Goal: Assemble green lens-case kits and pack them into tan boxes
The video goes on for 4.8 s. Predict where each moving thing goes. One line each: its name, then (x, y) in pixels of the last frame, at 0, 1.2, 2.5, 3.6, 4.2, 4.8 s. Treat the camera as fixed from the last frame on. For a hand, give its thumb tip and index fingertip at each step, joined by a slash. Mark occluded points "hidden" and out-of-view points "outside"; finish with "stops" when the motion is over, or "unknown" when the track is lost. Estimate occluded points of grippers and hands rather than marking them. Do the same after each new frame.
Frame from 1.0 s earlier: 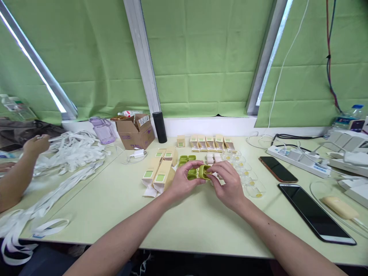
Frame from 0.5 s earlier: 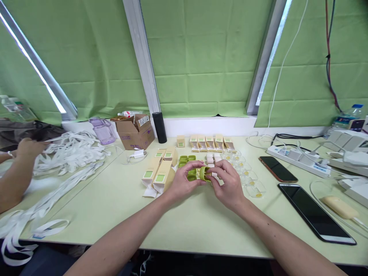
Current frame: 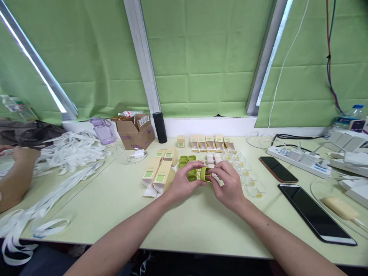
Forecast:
green lid with yellow loop: (204, 174) (201, 170) (204, 171) (208, 168) (205, 170) (204, 171)
left hand: (207, 183)/(205, 167) (203, 179)/(202, 164) (200, 171)/(199, 174) (197, 171)/(197, 161) (204, 177)/(203, 164) (202, 178)/(204, 164)
right hand: (211, 174)/(207, 175) (212, 176)/(208, 170) (208, 177)/(206, 166) (210, 174)/(209, 162) (209, 177)/(205, 170) (210, 178)/(201, 172)

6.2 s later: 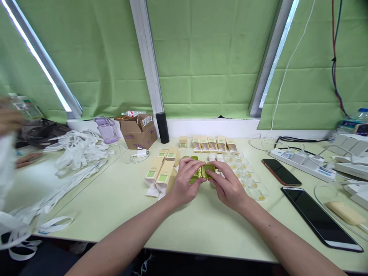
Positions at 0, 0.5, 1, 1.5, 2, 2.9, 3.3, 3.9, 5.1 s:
green lid with yellow loop: (207, 171) (207, 170) (203, 168) (206, 170) (206, 170) (196, 159) (194, 158) (196, 159) (201, 165)
white lens holder insert: hidden hidden hidden hidden hidden (216, 183) (215, 180) (219, 164) (215, 165)
left hand: (207, 178)/(208, 164) (207, 177)/(207, 163) (202, 166)/(197, 172) (200, 165)/(200, 178) (207, 178)/(207, 160) (194, 160)/(197, 161) (193, 159)/(195, 160) (195, 160)/(197, 162) (200, 166)/(201, 159)
right hand: (213, 179)/(205, 172) (212, 177)/(206, 172) (210, 179)/(207, 165) (208, 176)/(207, 165) (212, 170)/(208, 165) (220, 180)/(216, 176) (219, 183)/(216, 178) (223, 162)/(213, 164) (216, 167)/(212, 160)

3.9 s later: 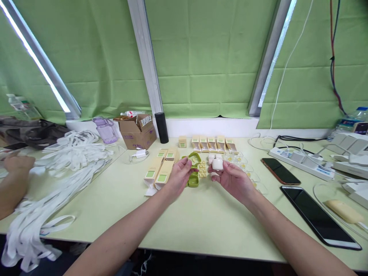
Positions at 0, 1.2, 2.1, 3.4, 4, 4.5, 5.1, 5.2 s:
green lid with yellow loop: (194, 159) (200, 165) (202, 171) (204, 170) (201, 167) (202, 169) stops
white lens holder insert: (217, 164) (214, 165) (209, 170) (209, 171) (204, 170) stops
left hand: (194, 160)/(196, 161) (198, 165)/(199, 159) (210, 177)/(204, 165) (205, 180)/(206, 159) (206, 170)/(208, 164) (208, 171)/(209, 167) (208, 172)/(210, 164) (211, 175)/(210, 165)
right hand: (221, 162)/(212, 163) (215, 166)/(211, 160) (208, 173)/(207, 166) (208, 172)/(209, 169) (206, 179)/(204, 165) (207, 177)/(202, 165) stops

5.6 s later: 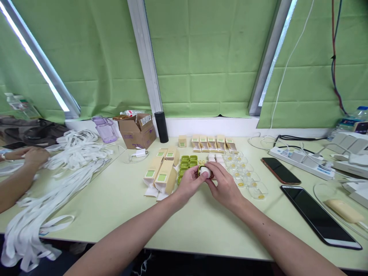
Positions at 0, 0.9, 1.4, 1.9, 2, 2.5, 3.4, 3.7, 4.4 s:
green lid with yellow loop: (202, 169) (203, 166) (206, 173) (198, 160) (196, 158) (192, 156) (188, 154) stops
white lens holder insert: (205, 172) (209, 165) (207, 167) (200, 161) (199, 160) (194, 157) (191, 156) stops
clear case with yellow sticker: (259, 192) (259, 192) (259, 192) (259, 192) (259, 191) (259, 190) (203, 163) (205, 162) (210, 161)
left hand: (210, 172)/(210, 171) (206, 176)/(203, 157) (200, 176)/(211, 166) (201, 165)/(198, 159) (196, 161)/(196, 161) (188, 154)/(192, 160) (185, 152)/(192, 156) (186, 153)/(192, 157) (184, 154)/(189, 156)
right hand: (207, 176)/(203, 164) (206, 172)/(213, 159) (211, 164)/(213, 162) (221, 158)/(220, 160) (226, 157)/(224, 160) (265, 187)/(259, 187) (204, 157)/(207, 163) (209, 157)/(204, 163) (206, 168)/(209, 156)

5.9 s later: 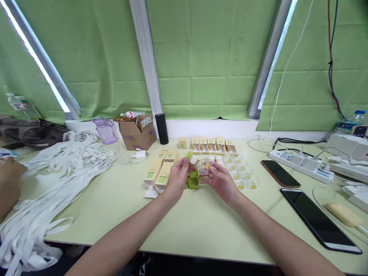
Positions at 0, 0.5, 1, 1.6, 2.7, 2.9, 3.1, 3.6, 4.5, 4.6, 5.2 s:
green lid with yellow loop: (190, 156) (196, 160) (199, 163) (202, 163) (202, 162) (202, 162) (202, 161) (201, 162) (201, 164) (203, 164) (200, 166)
white lens holder insert: (194, 159) (200, 164) (201, 167) (203, 167) hidden hidden hidden (202, 166) (205, 167) (209, 167) hidden
left hand: (189, 157)/(194, 160) (196, 162)/(196, 160) (199, 165)/(197, 160) (197, 165)/(197, 158) (205, 172)/(200, 158) (204, 171)/(199, 158) (204, 171)/(199, 158) (202, 170)/(196, 158) (201, 174)/(196, 158) (198, 171)/(194, 156) (205, 175)/(201, 160)
right hand: (208, 167)/(207, 165) (205, 171)/(205, 165) (204, 172)/(205, 165) (206, 171)/(207, 164) (203, 171)/(206, 159) (203, 171)/(206, 159) (202, 173)/(205, 157) (207, 169)/(204, 159) (209, 167)/(206, 164) (212, 164)/(207, 165) (216, 159)/(215, 160)

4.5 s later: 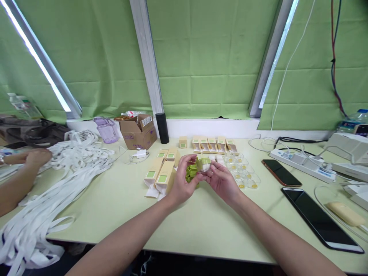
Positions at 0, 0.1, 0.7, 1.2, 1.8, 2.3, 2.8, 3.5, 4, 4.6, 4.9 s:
green lid with yellow loop: (202, 163) (204, 163) (201, 165) (209, 185) (209, 184) (209, 184) (209, 184) (209, 184) (209, 184) hidden hidden
clear case with yellow sticker: (206, 167) (209, 167) (203, 171) (210, 192) stops
tan open-flap box: (196, 143) (196, 143) (196, 143) (196, 143) (196, 143) (196, 143) (197, 142) (202, 131) (225, 144) (204, 168) (201, 164)
left hand: (202, 173)/(197, 157) (199, 170)/(195, 155) (206, 174)/(202, 159) (211, 196)/(214, 183) (203, 175)/(205, 164) (197, 154)/(196, 157) (203, 151)/(200, 153) (195, 159)/(201, 151) (195, 174)/(203, 169) (196, 166)/(195, 156) (188, 168)/(191, 169)
right hand: (210, 166)/(207, 162) (213, 163)/(208, 164) (217, 158)/(216, 159) (227, 155)/(226, 155) (226, 155)/(224, 155) (224, 155)/(223, 155) (223, 156)/(222, 155) (219, 152)/(221, 151) (221, 152)/(218, 147) (210, 171)/(207, 156) (212, 174)/(208, 164)

